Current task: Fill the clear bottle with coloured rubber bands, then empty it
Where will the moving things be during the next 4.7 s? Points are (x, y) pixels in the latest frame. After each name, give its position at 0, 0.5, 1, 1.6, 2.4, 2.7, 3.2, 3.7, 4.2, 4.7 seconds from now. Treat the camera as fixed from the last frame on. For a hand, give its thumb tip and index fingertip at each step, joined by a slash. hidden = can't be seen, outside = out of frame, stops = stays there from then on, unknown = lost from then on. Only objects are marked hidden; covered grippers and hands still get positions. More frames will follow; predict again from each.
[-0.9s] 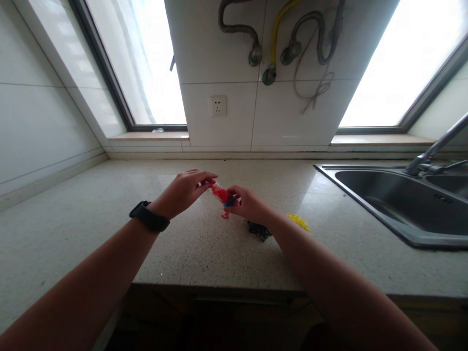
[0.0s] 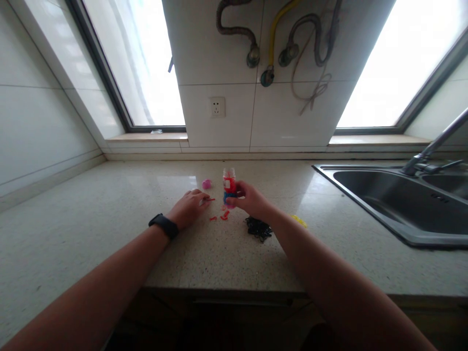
small bunch of red rubber bands: (224, 215) (224, 215) (224, 215) (225, 215) (226, 211) (226, 212) (225, 209) (223, 207) (224, 207) (220, 203)
left hand: (210, 201)/(211, 198) (214, 207)/(213, 210) (212, 219)/(211, 220) (224, 215)/(222, 217) (227, 213)/(223, 217) (227, 213)/(224, 216) (224, 212)/(223, 211) (224, 207)/(224, 208) (224, 208)/(226, 208) (219, 205)/(219, 206)

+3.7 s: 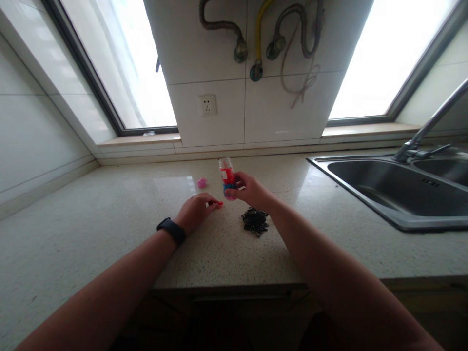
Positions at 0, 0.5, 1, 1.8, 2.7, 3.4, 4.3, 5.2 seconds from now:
clear plastic bottle: (227, 178) (227, 180) (226, 182) (220, 191) (219, 190) (219, 195) (221, 200) (220, 199)
small bunch of red rubber bands: (219, 205) (220, 205) (215, 201) (209, 179) hidden hidden hidden hidden
left hand: (220, 204)/(220, 206) (219, 205)/(222, 206) (215, 203)/(215, 204) (206, 182)/(208, 181) (209, 183)/(215, 184) (217, 192)/(218, 198) unknown
right hand: (226, 192)/(226, 182) (225, 193)/(226, 183) (226, 196)/(226, 184) (226, 205)/(223, 193) (223, 205)/(220, 190) (220, 211)/(216, 197) stops

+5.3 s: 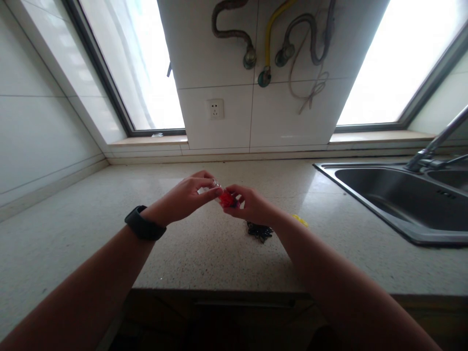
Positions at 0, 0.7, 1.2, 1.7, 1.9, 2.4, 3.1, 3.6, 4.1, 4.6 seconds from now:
right hand: (225, 212)/(221, 196) (226, 217)/(222, 202) (225, 210)/(224, 193) (226, 212)/(222, 196) (226, 212)/(222, 194) (226, 205)/(226, 192) (239, 182)/(236, 189) (259, 193)/(255, 191) (270, 210)/(260, 210) (266, 225)/(257, 218)

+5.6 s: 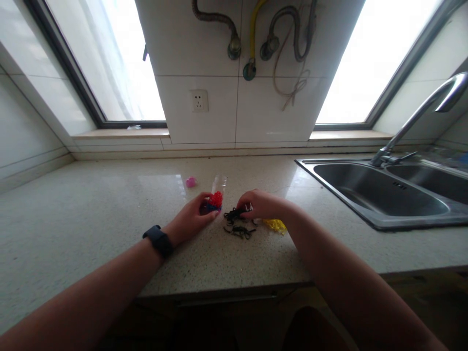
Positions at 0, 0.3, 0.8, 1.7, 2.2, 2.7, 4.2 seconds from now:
bunch of black rubber bands: (235, 214) (234, 206) (244, 179) (238, 184) (236, 184) (234, 184) (234, 189)
right hand: (244, 216)/(237, 213) (243, 207)/(237, 204) (250, 184)/(247, 180) (244, 186)/(236, 183) (241, 185)/(231, 186) (243, 188)/(229, 186) (244, 185)/(234, 187)

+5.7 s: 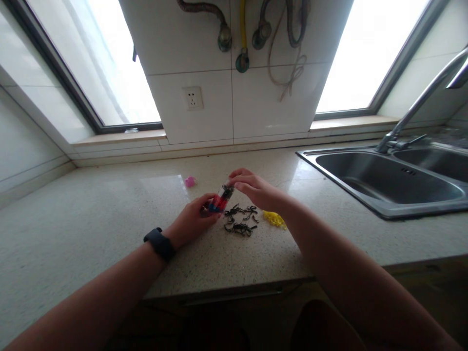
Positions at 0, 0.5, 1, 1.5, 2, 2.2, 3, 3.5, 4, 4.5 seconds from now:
clear plastic bottle: (222, 200) (221, 202) (223, 200) (223, 200) (220, 193) stops
bunch of black rubber bands: (227, 191) (226, 199) (229, 195) (229, 196) (222, 190) stops
small bunch of black rubber bands: (242, 212) (242, 212) (242, 212) (242, 212) (242, 212) (242, 212) (239, 210) (235, 210) (233, 210) (237, 197)
right hand: (235, 184)/(225, 188) (224, 193)/(228, 204) (231, 182)/(233, 191) (229, 180)/(230, 196) (231, 182)/(230, 180) (236, 187)/(232, 186) (251, 214)/(243, 211) (244, 219)/(230, 207) (237, 214)/(231, 214) (239, 199)/(236, 198)

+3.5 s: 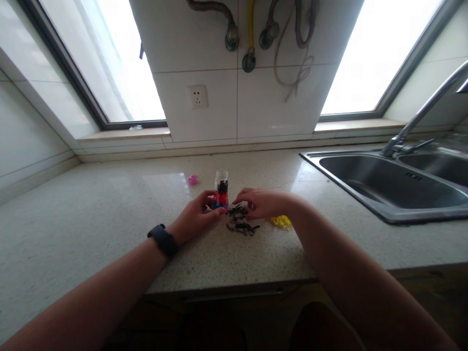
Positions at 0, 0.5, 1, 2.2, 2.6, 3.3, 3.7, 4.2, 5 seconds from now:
clear plastic bottle: (222, 191) (222, 192) (223, 193) (227, 198) (227, 196) (227, 200) stops
small bunch of black rubber bands: (239, 210) (237, 210) (241, 197) (238, 181) (234, 179) hidden hidden hidden hidden
left hand: (223, 210)/(221, 198) (225, 211)/(222, 198) (225, 212)/(222, 199) (225, 217)/(225, 199) (225, 216)/(224, 199) (226, 216)/(224, 198) (227, 218)/(225, 199) stops
right hand: (247, 219)/(233, 206) (240, 213)/(234, 214) (243, 199)/(240, 198) (243, 180)/(233, 179) (241, 178)/(232, 174) (240, 187)/(231, 193) (241, 185)/(233, 193) (236, 189)/(233, 201) (242, 180)/(237, 191)

